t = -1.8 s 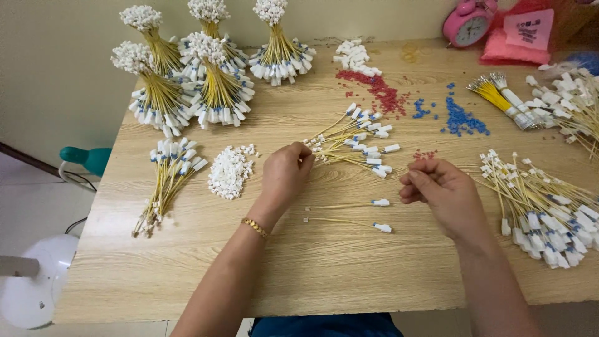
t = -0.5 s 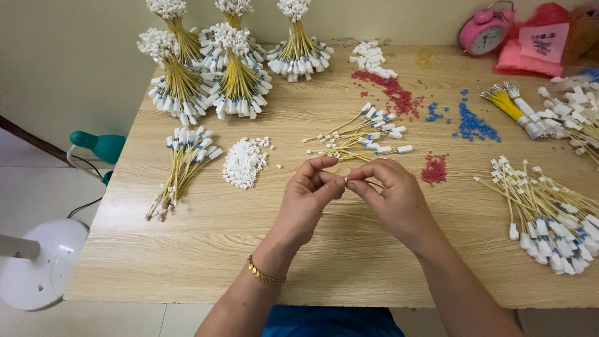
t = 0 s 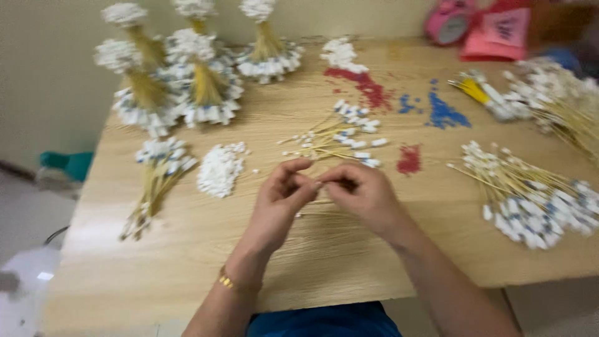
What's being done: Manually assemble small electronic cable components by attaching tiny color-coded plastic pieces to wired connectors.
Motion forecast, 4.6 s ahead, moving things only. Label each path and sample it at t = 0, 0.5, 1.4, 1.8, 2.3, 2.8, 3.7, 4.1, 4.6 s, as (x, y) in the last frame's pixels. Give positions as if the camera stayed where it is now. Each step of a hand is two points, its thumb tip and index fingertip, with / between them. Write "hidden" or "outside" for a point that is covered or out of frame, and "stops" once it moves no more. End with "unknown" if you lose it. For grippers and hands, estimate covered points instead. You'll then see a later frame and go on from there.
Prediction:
yellow wire with white connectors: (339, 185) (340, 203) (336, 209) stops
yellow wire with white connectors: hidden hidden (328, 154) (320, 148) (332, 165) (336, 173) (337, 204) stops
left hand: (315, 187)/(311, 165) (297, 193)/(297, 188) (283, 153)/(281, 151) (292, 146)/(292, 140) (304, 165)/(301, 149) (309, 172)/(306, 153) (294, 204)/(295, 198) (292, 160)/(290, 150) (298, 162)/(294, 157)
right hand: (329, 186)/(324, 181) (396, 173)/(398, 170) (411, 172)/(410, 166) (347, 159)/(341, 153) (317, 168)/(315, 160) (316, 178)/(318, 173) (400, 172)/(399, 166) (423, 178)/(425, 173) (414, 182)/(418, 178)

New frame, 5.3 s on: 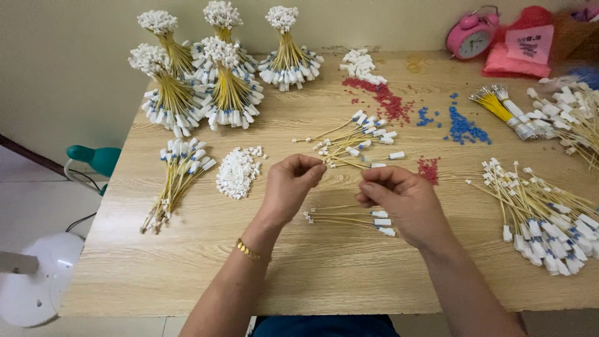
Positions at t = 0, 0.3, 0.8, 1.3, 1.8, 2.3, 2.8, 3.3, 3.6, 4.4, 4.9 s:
yellow wire with white connectors: (354, 166) (355, 188) (357, 199) (359, 200) (359, 202) (362, 206) (367, 207) (364, 202) (366, 205) (364, 206) (335, 212)
left hand: (322, 168)/(322, 167) (324, 187)/(326, 179) (328, 198)/(327, 177) (327, 198)/(327, 178) (331, 202)/(330, 181) (330, 204)/(333, 184) (335, 206)/(336, 184) (331, 200)/(332, 179) (333, 204)/(333, 180) (335, 206)/(335, 182) (304, 152)/(302, 140)
right hand: (370, 185)/(364, 176) (340, 189)/(339, 180) (338, 202)/(339, 195) (342, 202)/(340, 196) (343, 206)/(344, 197) (345, 212)/(346, 205) (348, 212)/(349, 205) (344, 206)/(344, 199) (347, 208)/(346, 201) (347, 207)/(343, 202) (338, 209)/(332, 199)

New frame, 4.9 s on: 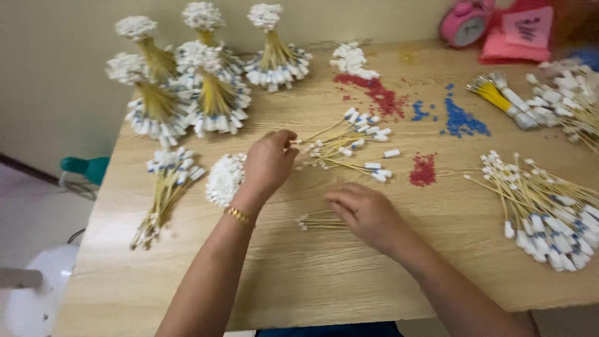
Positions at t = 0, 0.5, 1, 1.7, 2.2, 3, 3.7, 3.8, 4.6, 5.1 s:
yellow wire with white connectors: (328, 212) (343, 210) (343, 210) (343, 210) hidden hidden hidden hidden hidden hidden
yellow wire with white connectors: (328, 128) (327, 127) (328, 130) (328, 181) (342, 192) (343, 203) (346, 208) (344, 208) (341, 214) (341, 214)
left hand: (294, 150)/(292, 138) (299, 143)/(298, 139) (296, 130)/(296, 128) (298, 189)/(299, 180) (313, 195)/(314, 186) (318, 199)/(314, 184) (318, 205)/(315, 184) (314, 207)/(311, 183) (285, 182)/(285, 172) (294, 166)/(288, 165)
right hand: (331, 209)/(324, 199) (433, 192)/(426, 182) (436, 189)/(438, 185) (431, 198)/(435, 194) (406, 196)/(407, 195) (329, 201)/(328, 194) (329, 206)/(328, 200) (332, 208)/(327, 203) (404, 184)/(411, 183) (413, 187)/(421, 186)

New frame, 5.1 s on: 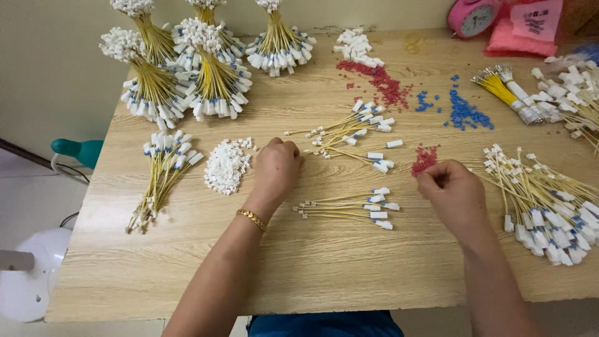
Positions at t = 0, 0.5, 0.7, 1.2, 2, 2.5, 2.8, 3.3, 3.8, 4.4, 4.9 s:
yellow wire with white connectors: (339, 148) (348, 153) (342, 181) (342, 199) (347, 202) (343, 216) (329, 209) (348, 201) (348, 201) (348, 201) hidden
yellow wire with white connectors: hidden hidden hidden hidden hidden hidden hidden (346, 157) (348, 150) (336, 170) (341, 178)
left hand: (301, 157)/(294, 155) (313, 174)/(312, 171) (317, 187)/(315, 184) (324, 195)/(324, 190) (324, 197)/(323, 179) (318, 216)/(320, 195) (305, 183)/(305, 171) (314, 147)/(313, 145) (317, 147)/(314, 147) (306, 174)/(307, 166) (312, 181)/(314, 176)
right hand: (420, 180)/(428, 179) (353, 184)/(348, 176) (334, 188)/(333, 180) (335, 196)/(332, 187) (335, 202)/(334, 195) (327, 218)/(321, 213) (325, 204)/(320, 193) (444, 184)/(440, 174) (439, 183)/(434, 173) (394, 170)/(400, 168) (390, 168)/(395, 170)

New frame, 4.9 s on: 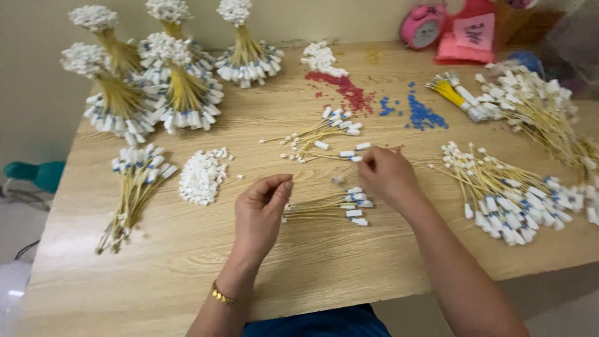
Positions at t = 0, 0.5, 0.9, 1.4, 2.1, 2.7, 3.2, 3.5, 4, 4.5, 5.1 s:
yellow wire with white connectors: (315, 180) (303, 173) (322, 191) (322, 195) (307, 209) (321, 205) (321, 205) (321, 205) hidden hidden hidden
yellow wire with white connectors: hidden hidden hidden hidden hidden (311, 154) (305, 154) (310, 165) (318, 189) (322, 191) (324, 195)
left hand: (288, 184)/(290, 179) (290, 189)/(287, 179) (292, 192)/(289, 181) (294, 196)/(294, 184) (282, 210)/(280, 192) (276, 154)/(271, 148) (281, 157)/(278, 157) (281, 178)/(282, 171) (292, 188)/(290, 178) (295, 193)/(292, 178) (296, 197)/(293, 181)
right hand: (360, 167)/(365, 168) (312, 191)/(308, 182) (307, 193)/(305, 185) (305, 198)/(305, 192) (292, 212)/(286, 205) (396, 184)/(398, 178) (382, 182)/(386, 180) (384, 179)/(390, 177) (319, 196)/(310, 186) (311, 190)/(311, 184) (308, 198)/(309, 192)

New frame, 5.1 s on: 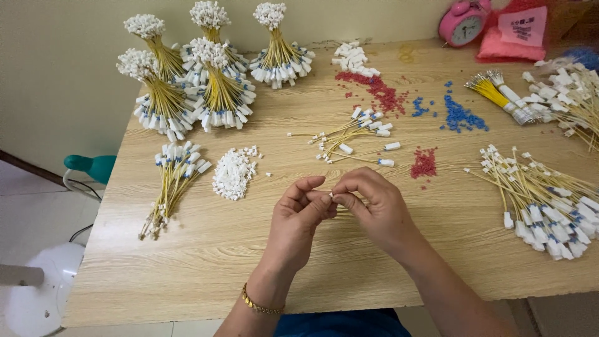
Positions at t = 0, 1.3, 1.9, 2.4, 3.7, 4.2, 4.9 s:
yellow wire with white connectors: (352, 197) (348, 202) (339, 215) (331, 207) (350, 201) (350, 201) hidden
yellow wire with white connectors: hidden hidden hidden hidden (344, 141) (337, 160) (343, 188)
left hand: (324, 197)/(322, 181) (321, 201)/(318, 185) (313, 215)/(312, 196) (308, 164)/(306, 161) (319, 137)/(319, 135) (310, 154)/(311, 147) (316, 188)/(320, 183)
right hand: (336, 198)/(338, 192) (335, 204)/(331, 198) (324, 219)/(316, 213) (342, 204)/(342, 195) (427, 179)/(432, 178) (414, 173)/(422, 172) (335, 191)/(331, 185)

